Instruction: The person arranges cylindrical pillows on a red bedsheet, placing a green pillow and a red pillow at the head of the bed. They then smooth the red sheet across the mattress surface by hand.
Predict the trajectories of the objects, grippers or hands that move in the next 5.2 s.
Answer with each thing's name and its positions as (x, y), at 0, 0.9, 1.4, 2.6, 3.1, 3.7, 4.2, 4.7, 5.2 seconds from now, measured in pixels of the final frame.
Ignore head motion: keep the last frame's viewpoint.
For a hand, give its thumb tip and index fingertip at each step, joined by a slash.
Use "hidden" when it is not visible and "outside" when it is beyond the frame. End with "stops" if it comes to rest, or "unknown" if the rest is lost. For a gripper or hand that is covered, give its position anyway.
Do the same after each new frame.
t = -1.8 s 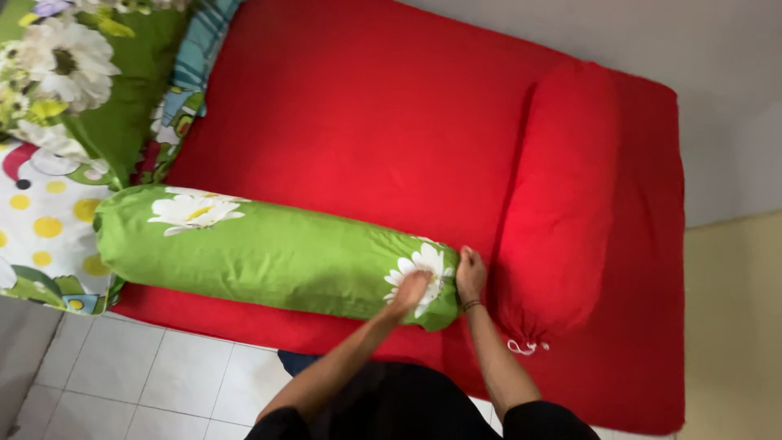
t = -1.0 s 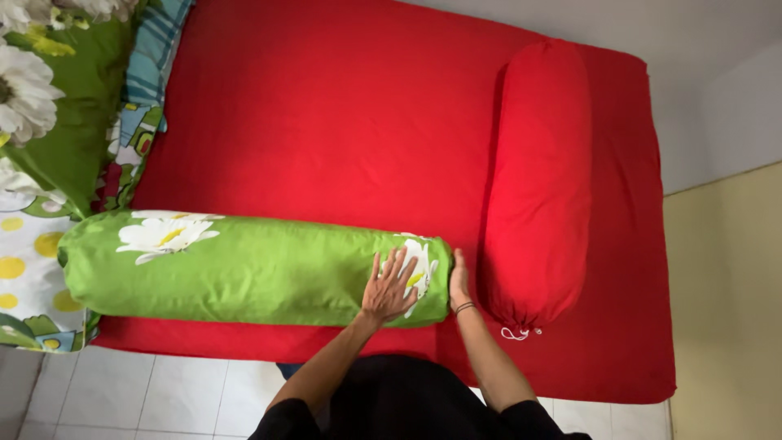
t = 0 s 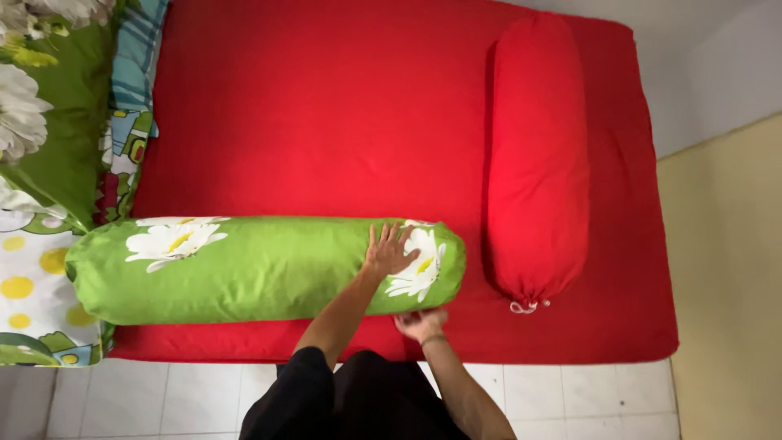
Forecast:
green bolster with white daisies: (265, 270) (265, 262) (255, 254) (230, 267) (232, 268) (246, 258) (242, 271) (240, 279) (239, 281)
left hand: (419, 248)/(409, 222) (329, 210)/(325, 197) (299, 207)/(297, 201) (186, 235)/(175, 213) (127, 280)/(88, 285) (121, 315)/(151, 294) (114, 330)/(134, 301) (93, 321)/(127, 304) (102, 336)/(132, 316)
right hand: (440, 305)/(415, 298) (381, 297)/(364, 282) (327, 290)/(311, 272) (256, 245)/(275, 225) (232, 215)/(249, 208) (164, 207)/(188, 205) (152, 218)/(174, 222) (131, 227)/(157, 226) (133, 224)/(153, 219)

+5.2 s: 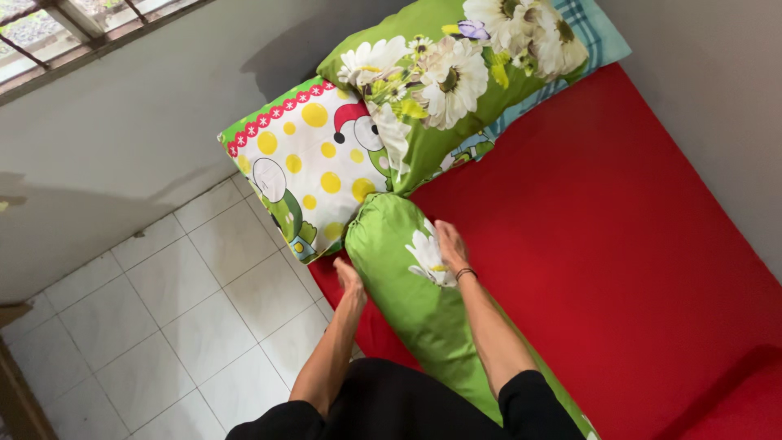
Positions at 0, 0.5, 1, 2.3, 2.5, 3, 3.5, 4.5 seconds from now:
green bolster with white daisies: (447, 325) (470, 347) (470, 352) (471, 375) (471, 371) (478, 363) (463, 350) (482, 373)
left hand: (337, 254)/(352, 254) (365, 297)/(383, 291) (392, 331)/(398, 328) (514, 430)/(529, 404) (514, 437)/(527, 411) (496, 360)/(499, 331) (529, 382)/(530, 355) (483, 417)/(507, 392)
right hand: (438, 221)/(440, 222) (488, 278)/(490, 280) (520, 324)/(522, 319) outside/(564, 431) outside/(554, 437) outside outside/(584, 438) outside

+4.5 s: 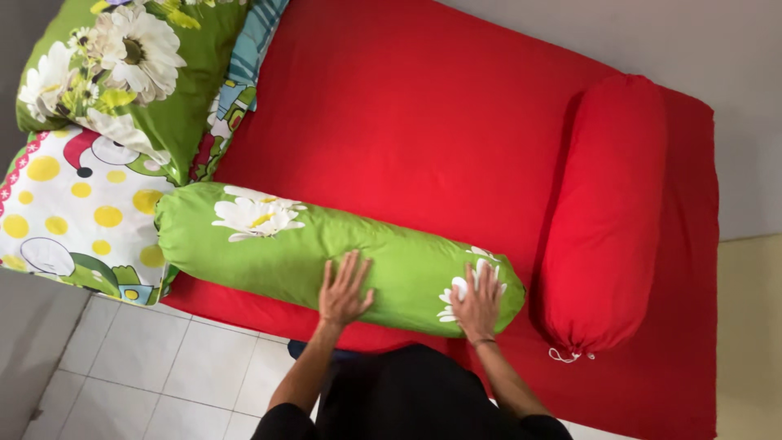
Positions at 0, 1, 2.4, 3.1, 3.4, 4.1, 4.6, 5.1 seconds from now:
green bolster with white daisies: (341, 260) (343, 254) (338, 265) (332, 259) (331, 264) (333, 261) (337, 157) (346, 132)
left hand: (371, 289)/(367, 257) (325, 262)/(307, 241) (247, 253)/(220, 237) (267, 266)/(234, 260) (238, 273)/(227, 288) (238, 262)/(257, 252) (252, 171)/(273, 164) (255, 124)/(265, 129)
right hand: (454, 285)/(468, 262) (408, 316)/(428, 266) (411, 273)/(423, 248) (438, 268)/(450, 250) (422, 254)/(437, 239) (383, 223)/(391, 223) (397, 128)/(405, 131) (396, 139)/(404, 128)

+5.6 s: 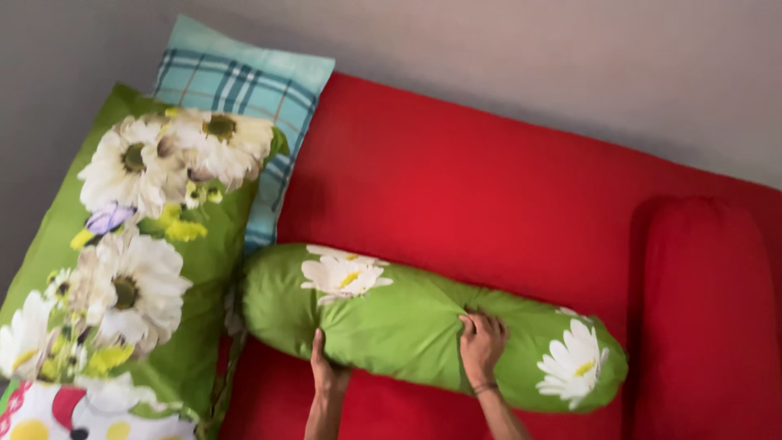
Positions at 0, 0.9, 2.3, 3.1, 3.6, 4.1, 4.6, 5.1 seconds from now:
green bolster with white daisies: (431, 328) (448, 120) (426, 116) stops
red bolster with drawstrings: (709, 330) (709, 330) (668, 330) (590, 343) (536, 381) (541, 369) (501, 409) (450, 399)
left hand: (316, 333)/(332, 323) (365, 114)/(376, 120) (437, 323)/(434, 301) outside/(457, 418) outside outside outside (271, 430)/(271, 428)
right hand: (464, 318)/(466, 318) (490, 101)/(490, 104) (613, 376)/(658, 375) outside outside outside outside outside

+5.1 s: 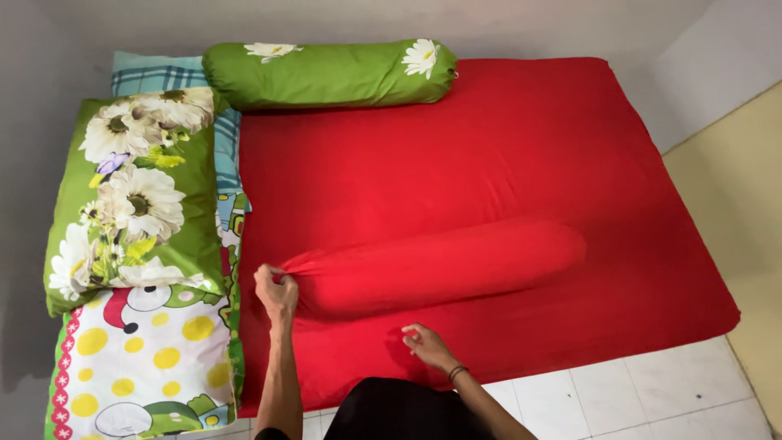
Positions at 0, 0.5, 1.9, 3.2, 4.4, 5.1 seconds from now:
red bolster with drawstrings: (430, 269) (421, 286) (428, 298) (424, 313) (467, 312) (463, 303)
left hand: (280, 279)/(279, 275) (326, 284)/(320, 264) (359, 284)/(348, 269) (360, 294)/(348, 276) (450, 367)/(441, 323) (575, 246)/(562, 231)
right hand: (402, 336)/(402, 327) (389, 306)/(390, 288) (429, 269)/(441, 258) (436, 282)/(446, 265) (592, 304)/(601, 279) (625, 328)/(596, 325)

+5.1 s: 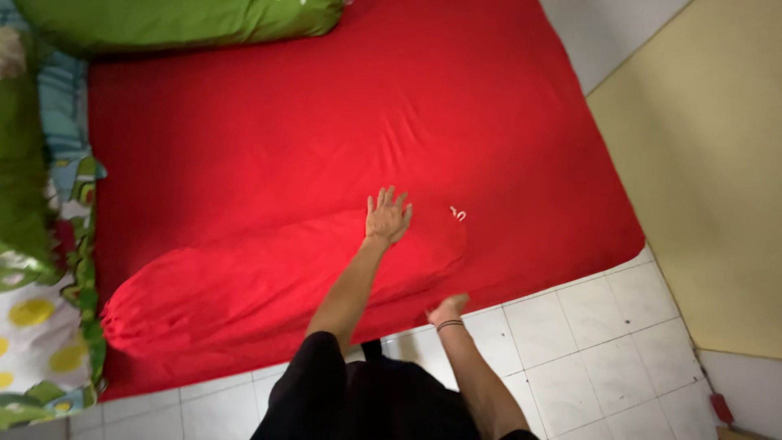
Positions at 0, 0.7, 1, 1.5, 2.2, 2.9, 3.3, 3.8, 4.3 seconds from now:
red bolster with drawstrings: (287, 279) (279, 290) (282, 282) (292, 277) (287, 278) (302, 294) (303, 299) (291, 303) (265, 308)
left hand: (411, 208)/(403, 192) (414, 211)/(398, 208) (411, 197)/(395, 196) (403, 210)/(387, 202) (355, 308)/(367, 312) (294, 337)/(317, 307) (277, 344)/(293, 319) (263, 355)/(274, 324) (210, 364)/(222, 347)
right hand: (467, 288)/(445, 285) (448, 278)/(424, 266) (448, 283)/(425, 274) (460, 279)/(436, 273) (423, 211)/(433, 196) (356, 234)/(372, 230) (317, 247)/(343, 243) (275, 248)/(292, 245) (222, 260)/(243, 258)

